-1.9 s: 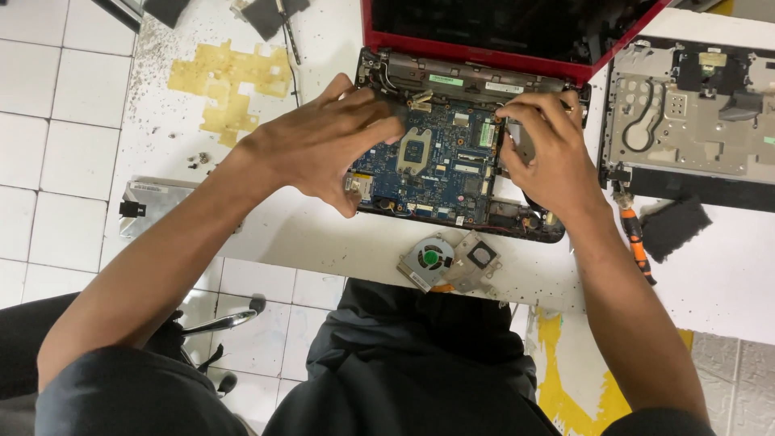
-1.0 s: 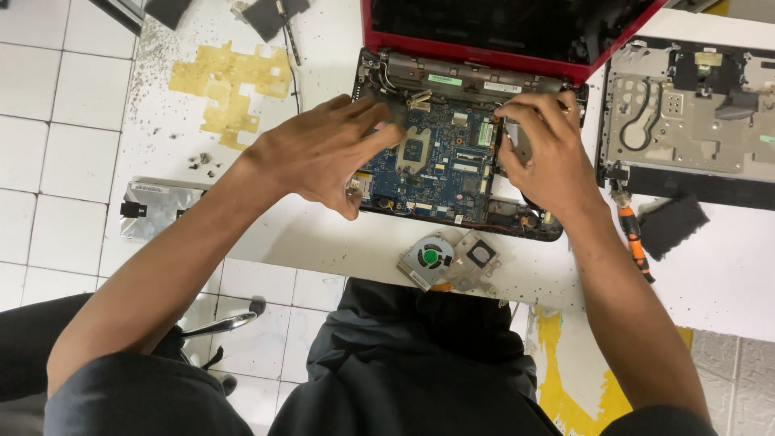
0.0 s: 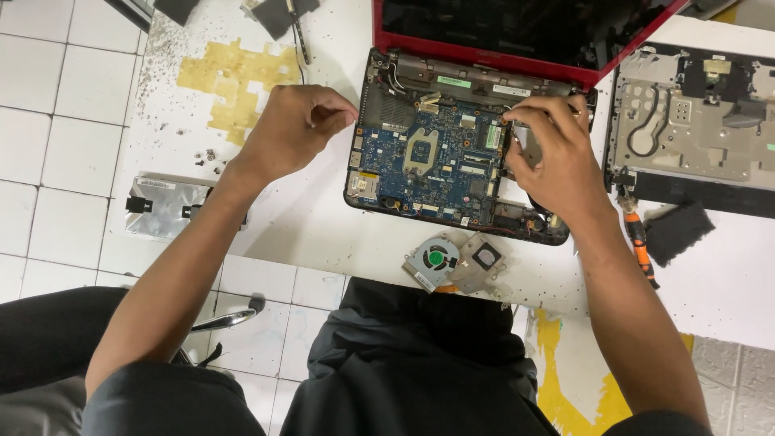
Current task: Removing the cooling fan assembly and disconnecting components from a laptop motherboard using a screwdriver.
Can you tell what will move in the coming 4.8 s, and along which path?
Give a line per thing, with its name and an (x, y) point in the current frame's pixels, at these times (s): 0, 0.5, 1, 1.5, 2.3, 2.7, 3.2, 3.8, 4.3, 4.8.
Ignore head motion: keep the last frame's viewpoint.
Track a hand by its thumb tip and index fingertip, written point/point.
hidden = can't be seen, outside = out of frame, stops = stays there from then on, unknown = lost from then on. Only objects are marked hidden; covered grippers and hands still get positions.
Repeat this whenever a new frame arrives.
black display cable with yellow connector: hidden hidden (558, 106) (543, 112) (541, 114) (539, 115) (546, 111) (506, 110) stops
left hand: (351, 118)/(358, 117) (360, 119)/(358, 119) (370, 206)/(407, 123) (366, 221)/(421, 135) (362, 221)/(424, 144) (362, 224)/(421, 143) (365, 224)/(416, 143) (364, 204)/(393, 143) (364, 206)/(394, 137) (365, 208)/(395, 137)
right hand: (518, 138)/(506, 118) (524, 140)/(508, 119) (536, 138)/(523, 123) (504, 196)/(502, 135) (500, 198)/(501, 138) (500, 190)/(499, 138) (496, 166)/(507, 134) (423, 216)/(422, 210) (423, 213)/(421, 213) (418, 217)/(421, 219)

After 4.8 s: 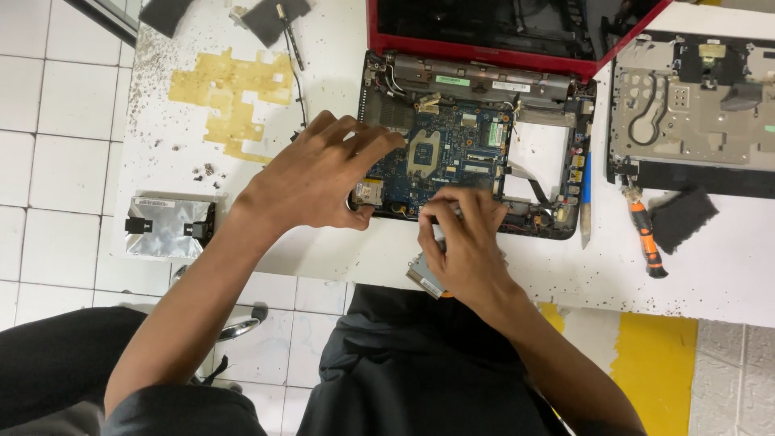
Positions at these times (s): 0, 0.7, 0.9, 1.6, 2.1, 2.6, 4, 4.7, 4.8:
cooling fan and heatsink assembly: (425, 272) (425, 272) (425, 272) (425, 272) (425, 272) (451, 268) outside (772, 257) (770, 258)
right hand: (423, 221)/(427, 223) (427, 218)/(421, 218) (424, 216)/(422, 212) (423, 216)/(420, 211) (421, 217)/(418, 210) (432, 314)/(427, 261) (735, 322)/(761, 274) (725, 270)/(769, 239) (724, 270)/(769, 238)

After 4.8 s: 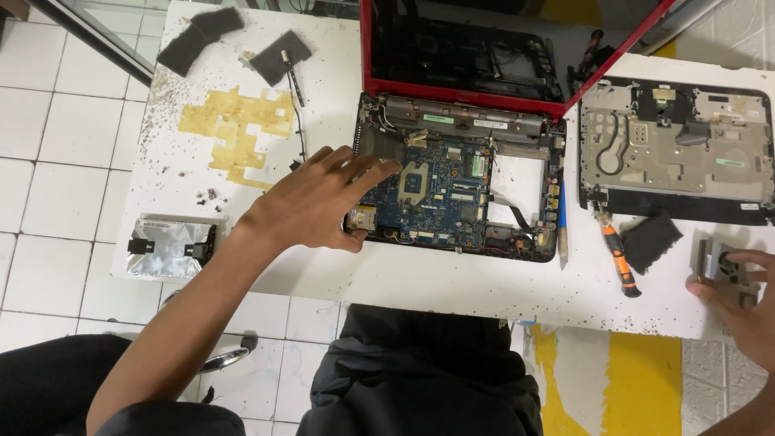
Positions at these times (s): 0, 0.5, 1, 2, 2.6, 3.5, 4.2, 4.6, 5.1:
right hand: (695, 287)/(731, 257) (648, 262)/(667, 243) (436, 260)/(434, 243) (416, 247)/(423, 237) (412, 247)/(421, 238) (404, 245)/(410, 235) (402, 245)/(414, 246) (429, 250)/(451, 252) (452, 246)/(460, 255)

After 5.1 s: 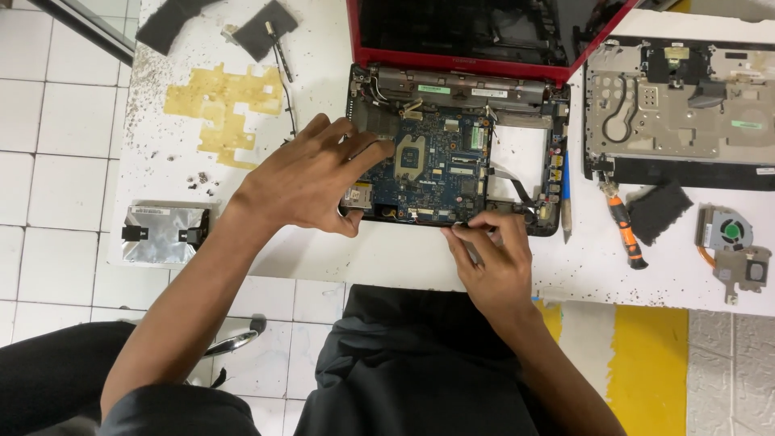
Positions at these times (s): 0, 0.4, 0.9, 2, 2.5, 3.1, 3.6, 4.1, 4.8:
orange and black screwdriver: (624, 225) (624, 225) (624, 225) (624, 225) (624, 225) (661, 217) (544, 112) (528, 109) (511, 114)
left hand: (356, 219)/(389, 156) (356, 218)/(385, 155) (356, 218)/(383, 153) (356, 218)/(379, 156) (355, 214)/(374, 153) (434, 191)/(440, 128) (469, 195)/(490, 131) (469, 197)/(484, 137) (466, 198)/(481, 127)
right hand: (447, 226)/(456, 234) (452, 226)/(460, 238) (451, 226)/(462, 242) (452, 226)/(464, 242) (568, 222)/(589, 227) (671, 211)/(684, 217) (563, 109)/(566, 114) (530, 107)/(545, 117) (494, 126)/(521, 111)

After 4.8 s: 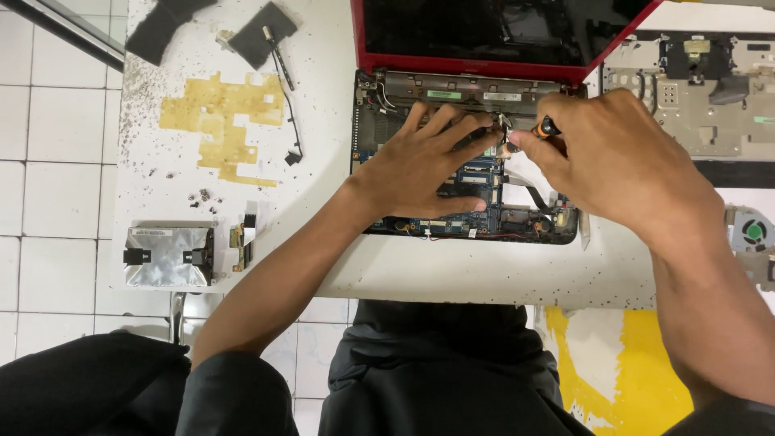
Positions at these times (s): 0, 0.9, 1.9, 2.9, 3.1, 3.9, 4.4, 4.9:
orange and black screwdriver: (541, 130) (522, 159) (521, 156) (534, 153) (534, 150) (624, 141) (578, 121) (565, 127)
left hand: (486, 210)/(500, 135) (485, 219)/(501, 138) (484, 217)/(501, 137) (477, 179)/(487, 126) (473, 163)/(478, 148) (199, 202)/(209, 196) (212, 195)/(217, 184) (214, 195)/(218, 185)
right hand: (517, 138)/(544, 119) (580, 144)/(560, 136) (596, 153)/(536, 130) (586, 151)/(569, 138) (569, 147)/(563, 133) (586, 137)/(601, 122) (554, 121)/(564, 110) (549, 120)/(560, 112)

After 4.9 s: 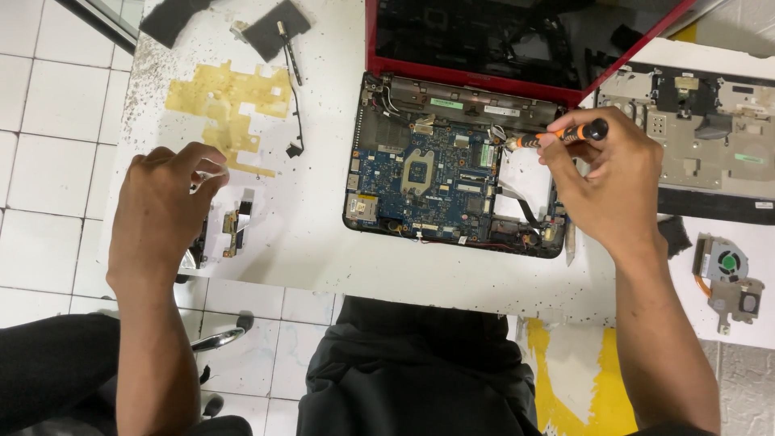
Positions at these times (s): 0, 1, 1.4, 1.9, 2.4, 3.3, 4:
orange and black screwdriver: (557, 137) (570, 134) (562, 142) (553, 143) (541, 135) (509, 137) (511, 142)
black display cable with yellow connector: (495, 133) (527, 131) (523, 109) (534, 100) (529, 104) (482, 137) (482, 131)
left hand: (214, 178)/(219, 168) (516, 139)/(546, 126) (525, 109)/(526, 108) (536, 104)/(538, 98) (529, 107)/(528, 89) (494, 162)/(494, 143) (495, 157)/(509, 117)
right hand: (544, 136)/(555, 128) (546, 137)/(556, 129) (551, 142)/(559, 134) (542, 142)/(551, 134) (542, 134)/(556, 129) (555, 137)/(529, 136) (544, 146)/(550, 130)

